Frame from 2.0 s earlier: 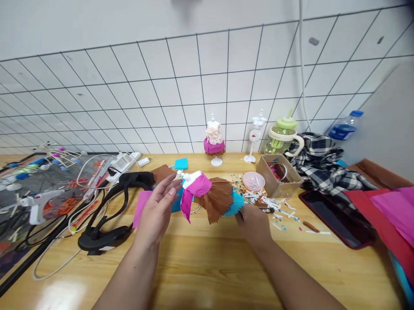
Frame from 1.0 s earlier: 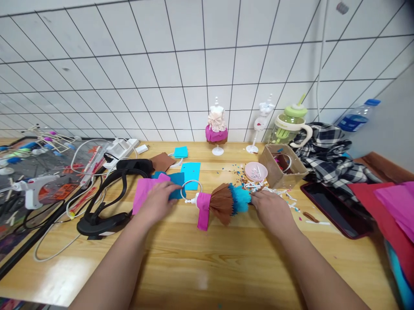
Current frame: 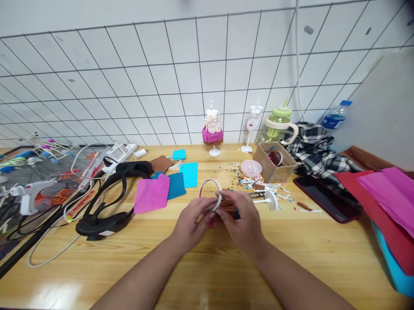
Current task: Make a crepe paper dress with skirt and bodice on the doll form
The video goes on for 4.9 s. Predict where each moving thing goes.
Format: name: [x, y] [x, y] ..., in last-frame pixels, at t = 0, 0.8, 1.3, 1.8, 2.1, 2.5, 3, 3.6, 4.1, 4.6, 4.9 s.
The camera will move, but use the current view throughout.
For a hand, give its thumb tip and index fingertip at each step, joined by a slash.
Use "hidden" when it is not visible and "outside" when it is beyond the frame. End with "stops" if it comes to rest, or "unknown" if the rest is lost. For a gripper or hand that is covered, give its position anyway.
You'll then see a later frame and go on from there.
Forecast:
thin white tape roll: [210, 195] [207, 199] [210, 209] [205, 202] [176, 175] [178, 196] stops
short strip of double-sided tape: hidden hidden hidden [210, 218] [215, 220] [215, 213] [217, 210] [218, 205] [216, 208] [213, 208] [213, 212]
left hand: [212, 212]/[219, 200] [211, 215]/[216, 209] [209, 210]/[211, 209] [205, 212]/[203, 213] [173, 183]/[172, 182] [205, 206]/[214, 208] [213, 216]/[215, 220] [211, 213]/[219, 210] [214, 216]/[216, 218] [206, 213]/[213, 213] [210, 214]/[212, 220]
right hand: [218, 207]/[218, 193] [223, 209]/[225, 198] [226, 208]/[223, 210] [220, 226]/[216, 227] [219, 223]/[217, 224] [224, 211]/[223, 213] [230, 204]/[229, 201] [223, 214]/[219, 211] [219, 217]/[215, 216] [217, 221]/[208, 215] [218, 219]/[213, 215]

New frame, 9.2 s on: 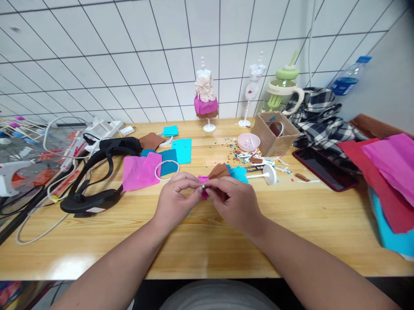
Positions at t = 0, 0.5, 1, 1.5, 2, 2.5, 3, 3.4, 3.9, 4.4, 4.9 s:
short strip of double-sided tape: [203, 187] [204, 190] [208, 187] [198, 183] [200, 183] [200, 189] [205, 195] [217, 189] [207, 194] hidden hidden
left hand: [201, 187]/[203, 192] [203, 189]/[202, 196] [201, 192]/[205, 196] [195, 186]/[195, 190] [195, 185]/[195, 189] [201, 193]/[200, 197] [199, 196]/[200, 202] [194, 191]/[202, 171] [200, 186]/[204, 177] [201, 186]/[204, 177] [201, 190]/[202, 176]
right hand: [209, 190]/[203, 186] [209, 192]/[206, 190] [214, 187]/[215, 188] [241, 164]/[242, 166] [274, 152]/[269, 149] [208, 197]/[201, 192] [211, 196]/[210, 196] [217, 188]/[219, 191] [216, 196]/[212, 199] stops

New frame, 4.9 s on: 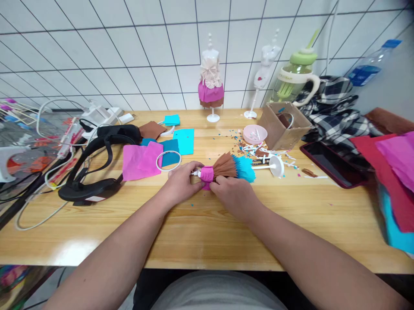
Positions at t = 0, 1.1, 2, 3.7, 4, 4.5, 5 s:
doll form with pink, brown and blue crepe dress: [225, 169] [225, 169] [226, 167] [203, 164] [203, 165] [198, 166] [197, 166]
left hand: [204, 182]/[205, 168] [203, 184]/[203, 168] [206, 184]/[204, 167] [173, 153]/[173, 152] [168, 153]/[167, 145] [165, 150]/[164, 144] [165, 158]/[171, 144]

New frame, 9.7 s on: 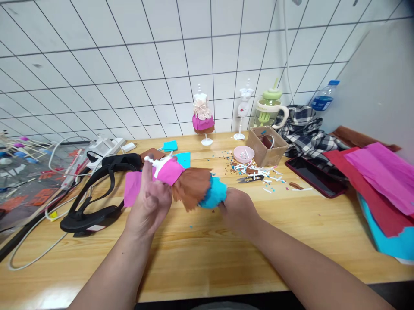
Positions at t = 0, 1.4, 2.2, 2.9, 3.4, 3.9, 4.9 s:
doll form with pink, brown and blue crepe dress: [191, 186] [188, 192] [198, 168] [202, 176] [202, 176] [203, 179] hidden
left hand: [163, 193]/[156, 156] [177, 176]/[193, 141] [184, 163]/[183, 126] [206, 157]/[196, 130] [206, 151]/[197, 138] [198, 153]/[200, 141] [213, 162]/[176, 115]
right hand: [219, 201]/[216, 204] [204, 222]/[199, 225] [212, 197]/[209, 200] [216, 198]/[217, 199] stops

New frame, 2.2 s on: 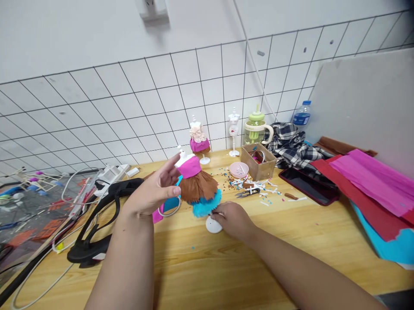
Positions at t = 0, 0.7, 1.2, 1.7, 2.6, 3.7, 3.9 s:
doll form with pink, brown and blue crepe dress: [199, 187] [202, 195] [201, 195] [203, 198] hidden [195, 191] [195, 191]
left hand: [184, 186]/[183, 153] [201, 179]/[193, 156] [201, 174]/[194, 162] [195, 176]/[196, 165] [206, 183]/[177, 146] [192, 175]/[177, 149] [194, 176]/[177, 150]
right hand: [213, 215]/[210, 218] [217, 215]/[219, 216] stops

